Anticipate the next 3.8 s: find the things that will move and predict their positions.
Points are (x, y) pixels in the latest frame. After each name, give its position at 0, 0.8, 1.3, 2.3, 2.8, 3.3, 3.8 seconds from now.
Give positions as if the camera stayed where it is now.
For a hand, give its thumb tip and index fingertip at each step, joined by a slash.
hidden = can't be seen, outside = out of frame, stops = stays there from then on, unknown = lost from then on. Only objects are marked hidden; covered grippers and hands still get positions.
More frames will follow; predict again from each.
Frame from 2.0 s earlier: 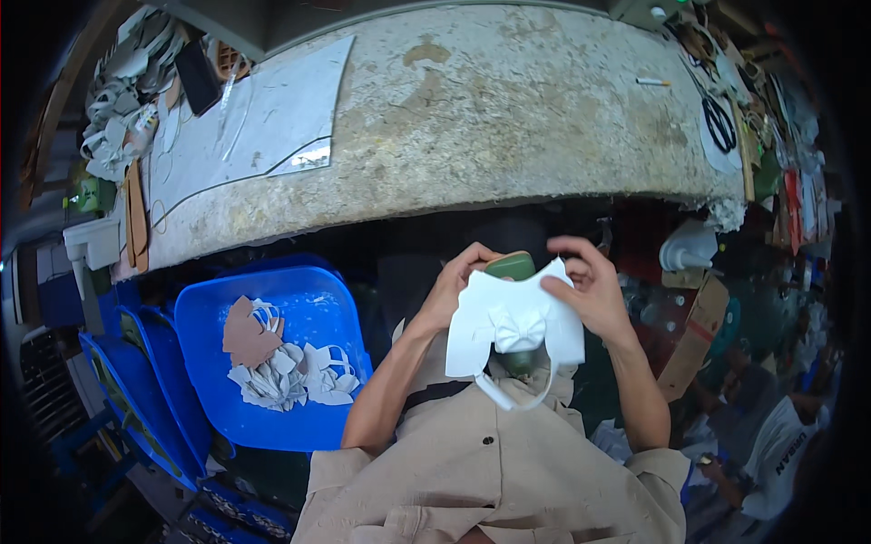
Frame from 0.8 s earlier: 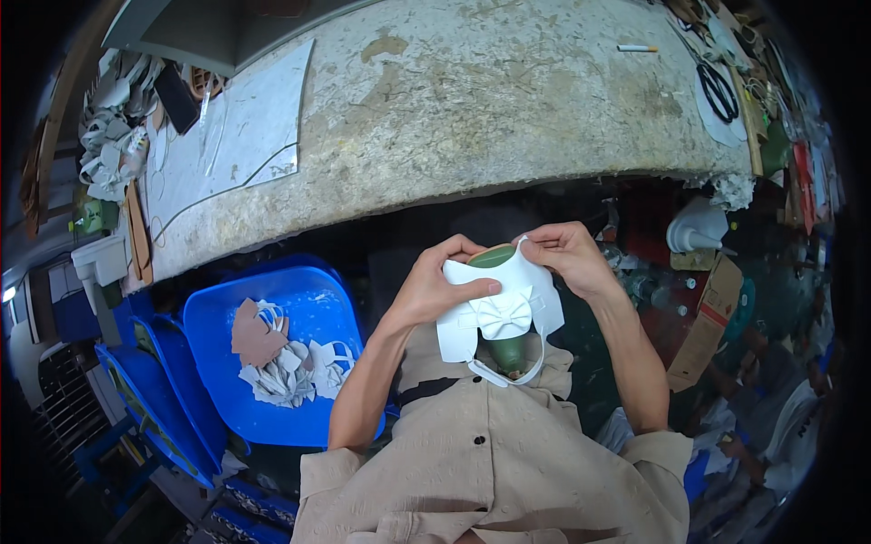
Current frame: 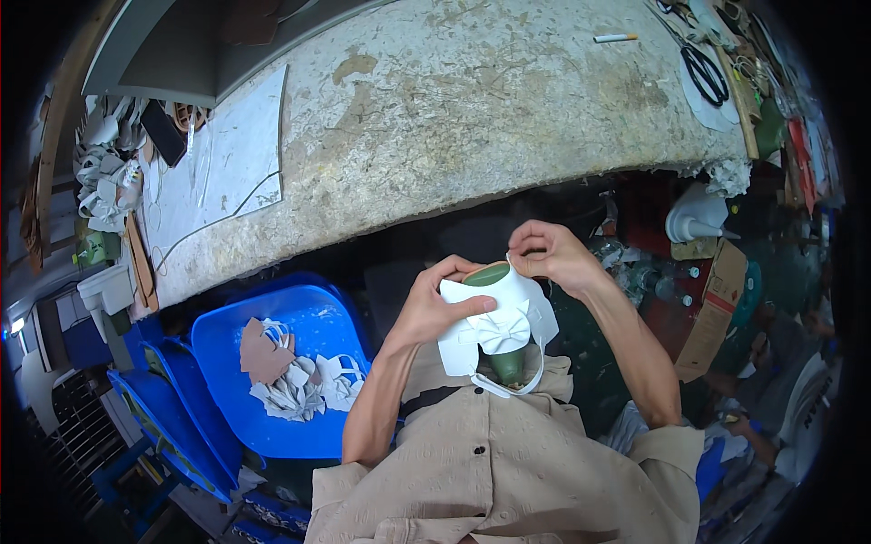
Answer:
white sandal with bow: (499, 317) (505, 322) (512, 321) (543, 317) (552, 322) (553, 325) (558, 329)
green shoe last: (506, 360) (508, 364) (512, 364) (536, 362) (540, 368) (538, 377) (534, 377)
left hand: (495, 306)/(485, 276) (492, 289)/(492, 275) (497, 275)/(501, 284) (511, 332)/(517, 331) (516, 339)/(518, 330) (546, 357)/(542, 307) (558, 343)/(568, 310)
right hand: (508, 260)/(506, 259) (524, 291)/(513, 263) (533, 297)/(517, 269) (581, 298)/(563, 274) (578, 310)/(576, 285) (595, 313)/(571, 290) (594, 322)/(566, 297)

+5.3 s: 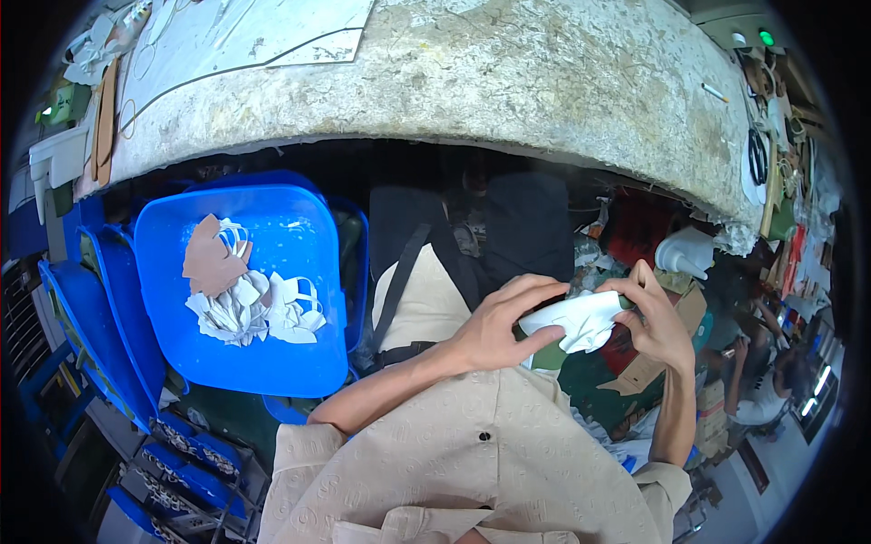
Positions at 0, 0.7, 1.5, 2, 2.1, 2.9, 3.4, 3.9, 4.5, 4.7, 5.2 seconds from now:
white sandal with bow: (578, 320) (585, 324) (493, 260) (452, 242) (447, 249) (489, 310) (489, 319) (492, 339) (490, 334) (488, 330) (500, 347)
green shoe last: (550, 355) (550, 364) (492, 311) (464, 300) (460, 305) (491, 368) (490, 373) (495, 384) (494, 381) (495, 379) (501, 390)
left hand: (557, 333)/(565, 283) (593, 341)/(596, 277) (483, 241)/(484, 215) (396, 217)/(423, 197) (397, 226)/(423, 206) (490, 311)/(493, 271) (489, 324)/(498, 281) (485, 361)/(515, 309) (472, 352)/(503, 302) (454, 344)/(483, 292) (477, 374)/(510, 324)
right hand: (620, 320)/(607, 293) (622, 324)/(601, 297) (529, 313)/(534, 280) (486, 358)/(516, 282) (481, 362)/(510, 289) (519, 340)/(515, 338) (510, 340)/(504, 339) (505, 348)/(505, 340) (512, 346)/(505, 326) (522, 346)/(521, 329) (510, 374)/(521, 337)

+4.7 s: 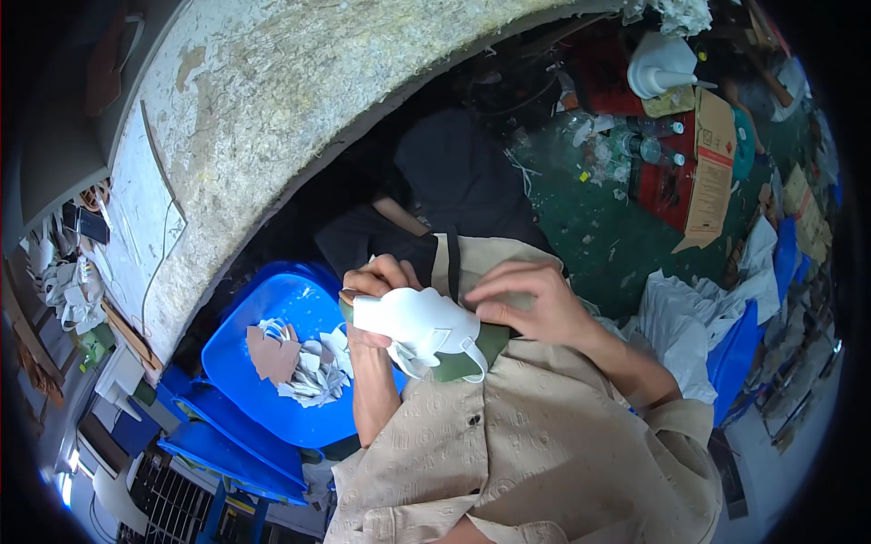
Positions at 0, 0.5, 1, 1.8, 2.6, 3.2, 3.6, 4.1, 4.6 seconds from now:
white sandal with bow: (422, 322) (436, 334) (438, 330) (443, 315) (437, 332) (410, 349) (420, 326) (451, 319) (456, 321)
green shoe last: (455, 363) (457, 375) (452, 377) (467, 364) (460, 371) (453, 373) (472, 349) (497, 339) (524, 323)
left hand: (386, 357)/(388, 297) (414, 375)/(421, 315) (435, 358)/(438, 300) (431, 341)/(442, 271) (422, 364)/(428, 304) (360, 368)/(370, 332) (385, 367)/(369, 314) (412, 362)/(382, 336) (413, 379)/(370, 348)
right hand: (481, 310)/(471, 294) (477, 346)/(464, 308) (456, 357)/(442, 305) (456, 336)/(447, 283) (464, 354)/(460, 305) (480, 396)/(463, 304) (476, 345)/(475, 277) (508, 314)/(514, 259) (511, 319)/(528, 266)

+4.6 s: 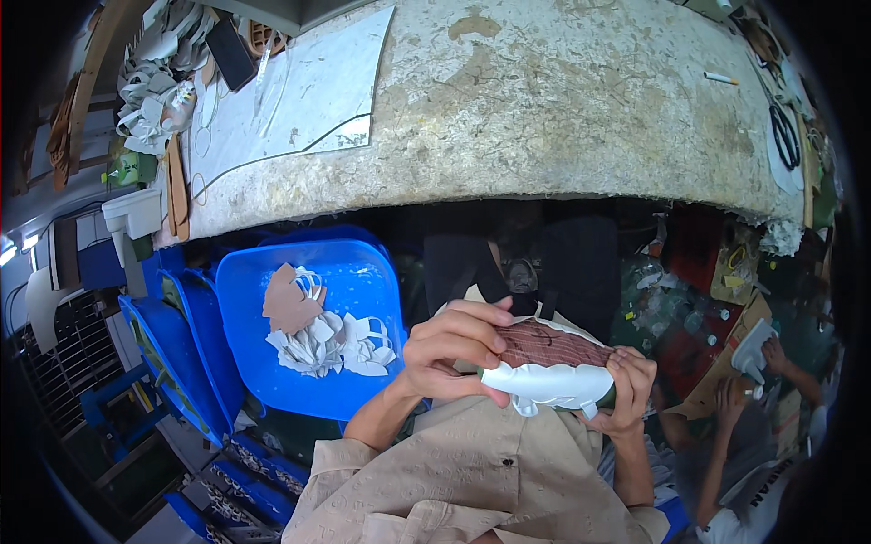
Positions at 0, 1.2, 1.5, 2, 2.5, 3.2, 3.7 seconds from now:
white sandal with bow: (548, 375) (539, 385) (542, 382) (570, 316) (488, 265) (439, 245) (418, 239)
green shoe last: (599, 398) (545, 386) (546, 383) (582, 375) (531, 316) (528, 331) (732, 178)
left hand: (502, 404)/(495, 363) (466, 416)/(508, 324) (477, 420)/(499, 325) (480, 275)/(575, 239) (399, 239)/(481, 199) (343, 223)/(413, 162) (325, 210)/(384, 155)
right hand: (567, 394)/(610, 362) (567, 405)/(602, 369) (564, 403)/(606, 365) (589, 409)/(583, 338) (538, 367)/(557, 321) (564, 399)/(578, 329) (732, 233)/(764, 193)

